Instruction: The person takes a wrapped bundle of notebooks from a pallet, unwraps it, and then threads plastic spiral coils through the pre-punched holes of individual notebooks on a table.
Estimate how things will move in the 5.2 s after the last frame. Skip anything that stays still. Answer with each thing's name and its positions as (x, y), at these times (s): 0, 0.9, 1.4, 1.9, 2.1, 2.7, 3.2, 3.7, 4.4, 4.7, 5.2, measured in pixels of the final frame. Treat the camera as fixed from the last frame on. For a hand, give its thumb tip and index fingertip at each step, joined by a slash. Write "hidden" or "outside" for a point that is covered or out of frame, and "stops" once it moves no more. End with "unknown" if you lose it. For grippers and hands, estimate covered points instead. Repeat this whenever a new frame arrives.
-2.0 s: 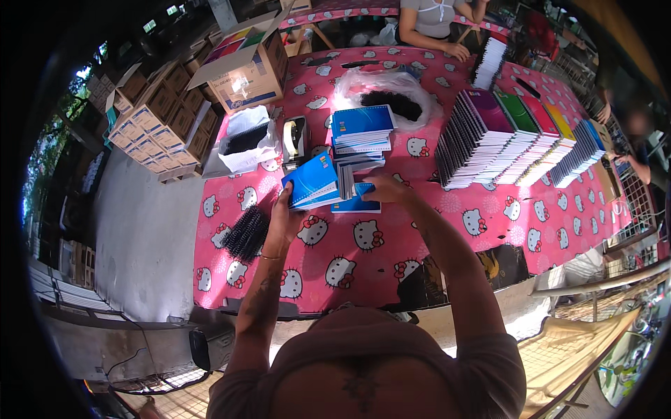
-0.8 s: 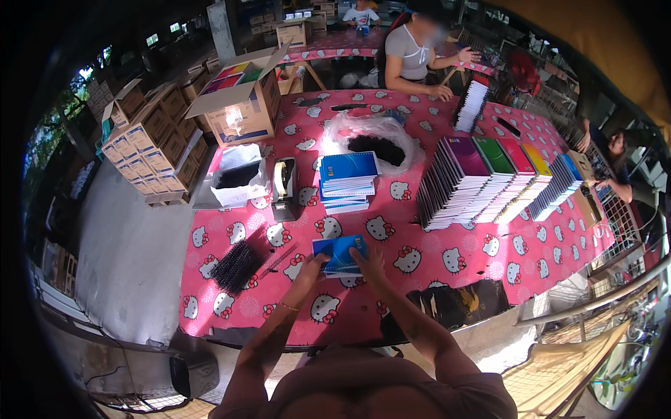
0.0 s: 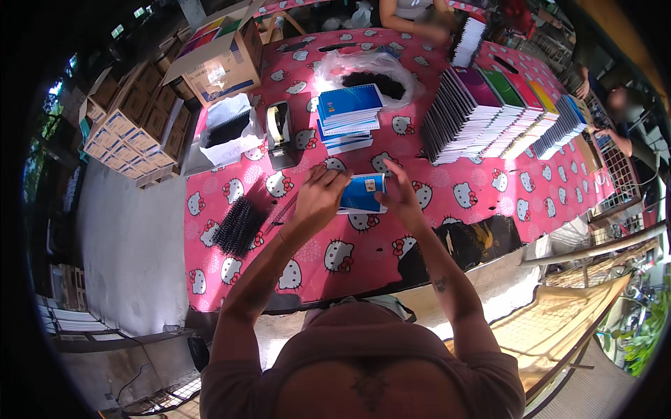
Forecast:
small stack of blue notebooks: (360, 204) (360, 204) (355, 194) (358, 227) stops
blue notebook: (359, 192) (353, 193) (396, 188) (385, 206) (357, 217) stops
black spiral coil: (283, 213) (283, 213) (283, 213) (275, 214) (286, 203) (294, 223) (302, 217) (304, 211) (318, 206) (325, 214) (331, 213)
left hand: (345, 187)/(350, 177) (308, 193)/(307, 172) (335, 188)/(341, 183) (297, 205)/(291, 198) (302, 203)/(299, 200) (318, 220)/(317, 209) (327, 220)/(324, 207) (335, 216)/(326, 193) (356, 223)/(329, 186) (342, 216)/(336, 197) (361, 233)/(345, 200)
right hand: (379, 190)/(388, 162) (362, 191)/(360, 183) (411, 190)/(398, 180) (403, 208)/(395, 191) (370, 219)/(365, 206) (372, 222)/(365, 211) (369, 222)/(362, 212) (370, 221)/(364, 209) (366, 221)/(359, 206) stops

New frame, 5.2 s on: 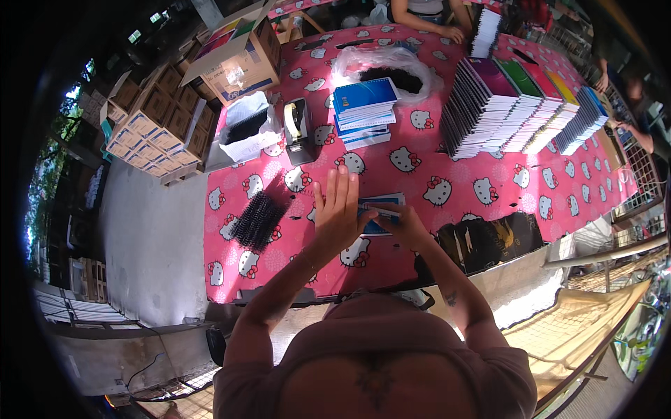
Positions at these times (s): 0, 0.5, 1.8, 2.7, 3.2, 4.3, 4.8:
blue notebook: (375, 214) (379, 212) (417, 195) (466, 208) stops
blue notebook: hidden hidden (363, 212) (374, 202) (379, 210) (375, 218) (373, 211)
pile of black spiral coils: (259, 219) (259, 219) (259, 219) (259, 219) (259, 219) (268, 190) (270, 194)
black spiral coil: (342, 207) (352, 206) (426, 208) (453, 211) stops
left hand: (375, 229)/(358, 195) (387, 234)/(376, 197) (397, 220)/(398, 203) (366, 218)/(373, 206) (365, 215)/(372, 198) (289, 207)/(280, 187) (299, 209)/(294, 201)
right hand: (377, 220)/(371, 205) (377, 222)/(370, 204) (413, 217)/(426, 192) (390, 226)/(398, 180) (387, 221)/(395, 184) (384, 221)/(380, 209) (383, 219)/(378, 205)

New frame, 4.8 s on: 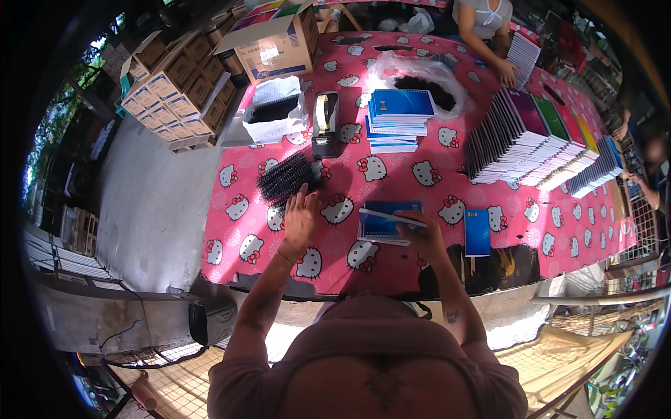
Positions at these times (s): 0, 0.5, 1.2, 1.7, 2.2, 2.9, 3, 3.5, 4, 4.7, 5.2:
black spiral coil: (308, 197) (332, 208) (336, 206) (343, 206) (342, 199) (348, 199) (351, 199) (361, 201) (377, 202) (396, 212) (403, 212)
left hand: (316, 202)/(312, 193) (353, 217)/(354, 206) (354, 214)/(352, 206) (359, 212)/(361, 202) (378, 219)/(370, 187) (385, 244)/(381, 200) (390, 220)/(376, 171) (404, 225)/(395, 177) (416, 246)/(418, 200) (405, 223)/(407, 214) (404, 224)/(409, 216)
right hand: (399, 228)/(398, 213) (400, 226)/(397, 214) (400, 225)/(397, 213) (400, 225)/(396, 214) (401, 224)/(399, 212) (401, 223)/(398, 209) (400, 225)/(397, 211) (397, 224)/(396, 206) (400, 223)/(401, 199) (410, 227)/(410, 213) (416, 221)/(419, 212)

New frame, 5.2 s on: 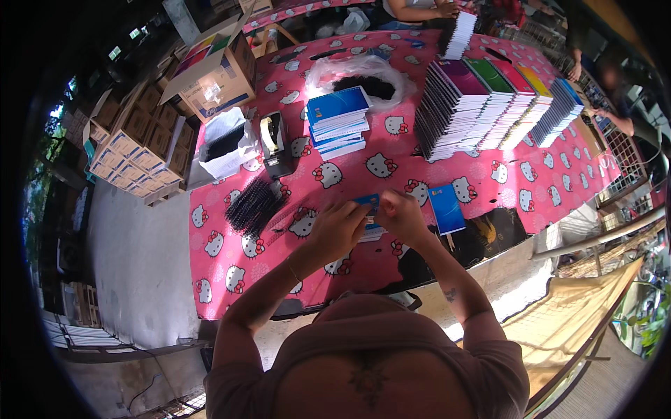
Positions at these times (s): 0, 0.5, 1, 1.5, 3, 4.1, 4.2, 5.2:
blue notebook: (362, 211) (445, 202) stops
black spiral coil: (360, 208) (434, 205) stops
black spiral coil: hidden hidden hidden (287, 217) (299, 215) (294, 204) (300, 206) (325, 208)
left hand: (363, 219)/(365, 211) (342, 121)/(343, 108) (364, 204)/(365, 188) (353, 224)/(362, 207) (323, 217)/(324, 204) (348, 218)/(313, 180) (345, 211)/(309, 172) (368, 227)/(350, 184)
right hand: (376, 213)/(377, 204) (433, 226)/(441, 200) (402, 227)/(403, 203) (381, 222)/(384, 196) (370, 221)/(363, 210) (366, 219)/(359, 203) (364, 222)/(358, 205) (364, 223)/(356, 214)

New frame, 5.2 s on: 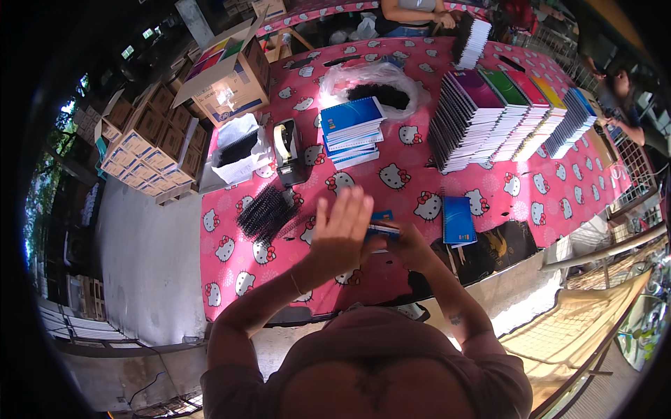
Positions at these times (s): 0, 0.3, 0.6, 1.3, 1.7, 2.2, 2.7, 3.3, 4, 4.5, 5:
blue notebook: (373, 228) (371, 226) (360, 221) (374, 228) (372, 226) (401, 209) (455, 221) stops
black spiral coil: (338, 220) (343, 219) (346, 216) (368, 224) (371, 223) (408, 197) (441, 224) stops
black spiral coil: hidden hidden hidden hidden hidden hidden hidden (299, 222) (296, 217) (304, 230) (319, 222)
left hand: (380, 240)/(363, 197) (388, 227)/(374, 182) (391, 251)/(381, 211) (388, 233)/(386, 218) (383, 233)/(381, 222) (402, 213)/(402, 200) (341, 137)/(349, 125) (348, 232)/(352, 208) (310, 212)/(308, 205) (329, 226)/(326, 217) (340, 228)/(337, 212)
right hand: (376, 236)/(368, 226) (372, 242)/(366, 227) (374, 236)/(369, 224) (380, 237)/(374, 218) (404, 230)/(394, 221) (404, 223)/(419, 200) (456, 218)/(474, 198) (395, 228)/(393, 214) (379, 230)/(377, 220) stops

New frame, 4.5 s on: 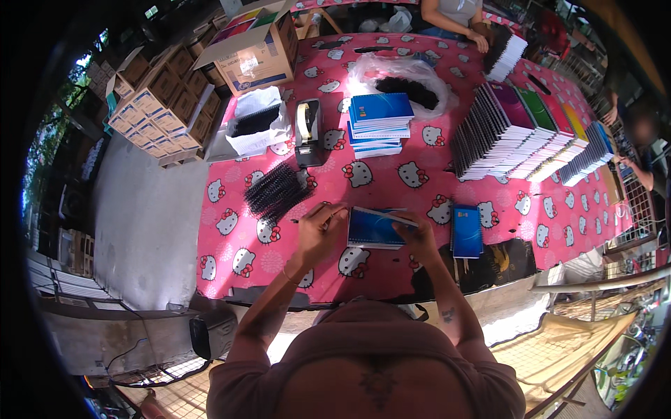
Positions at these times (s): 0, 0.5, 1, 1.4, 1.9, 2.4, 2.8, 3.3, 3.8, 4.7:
blue notebook: (384, 220) (387, 219) (386, 221) (390, 219) (393, 220) (384, 217) (386, 221) (388, 221) (391, 222) (468, 222)
black spiral coil: (320, 215) (338, 209) (339, 202) (339, 189) (348, 191) (359, 197) (369, 213) (383, 216) (395, 219) (476, 213)
left hand: (345, 215)/(343, 205) (357, 218)/(356, 202) (355, 219)/(358, 203) (377, 245)/(363, 203) (382, 253)/(372, 208) (395, 246)/(384, 199) (399, 237)/(391, 196) (395, 240)/(394, 212) (397, 229)/(401, 219) (403, 182)/(407, 172)
right hand: (395, 226)/(391, 214) (397, 226)/(394, 214) (395, 228)/(396, 216) (402, 223)/(402, 209) (401, 219)/(400, 202) (392, 219)/(394, 196) (391, 226)/(387, 210) (388, 229)/(385, 215) (416, 227)/(410, 217) (474, 240)/(478, 224)

